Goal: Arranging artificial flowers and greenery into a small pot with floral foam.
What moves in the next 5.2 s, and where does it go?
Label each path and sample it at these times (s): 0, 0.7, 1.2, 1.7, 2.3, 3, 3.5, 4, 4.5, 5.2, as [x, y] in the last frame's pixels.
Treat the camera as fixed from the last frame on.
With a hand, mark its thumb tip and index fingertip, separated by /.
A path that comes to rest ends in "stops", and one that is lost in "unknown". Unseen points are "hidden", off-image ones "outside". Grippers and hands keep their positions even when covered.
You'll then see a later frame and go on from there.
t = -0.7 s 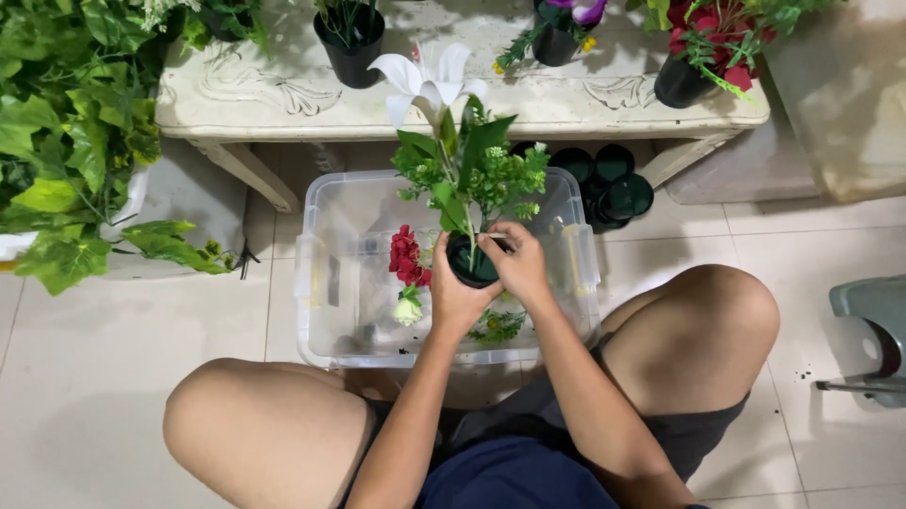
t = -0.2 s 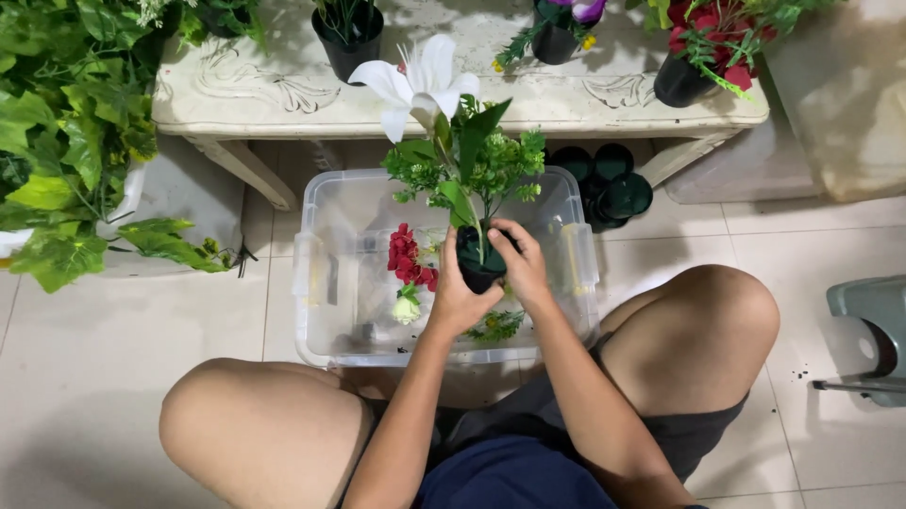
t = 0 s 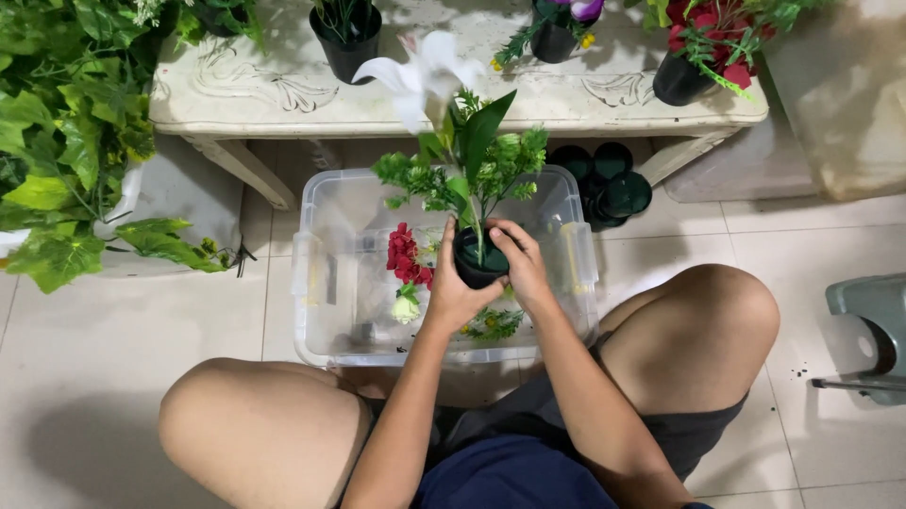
small black pot with white lily and greenery: [478, 253] [478, 249] [474, 249] [475, 247] [477, 245] [456, 251] [449, 255] [409, 249] [403, 246] [400, 238]
left hand: [507, 280]/[453, 217] [505, 278]/[465, 229] [499, 280]/[463, 237] [495, 268]/[465, 237] [494, 275]/[445, 234] [482, 271]/[424, 235] [474, 272]/[418, 238] [439, 263]/[377, 239] [432, 253]/[371, 236] [426, 242]/[367, 230]
right hand: [491, 229]/[485, 222] [469, 264]/[488, 221] [462, 274]/[482, 227] [464, 265]/[488, 218] [459, 257]/[487, 220] [462, 247]/[474, 223] [481, 243]/[479, 231] [454, 242]/[454, 233] [438, 260]/[440, 248] [425, 282]/[427, 248]

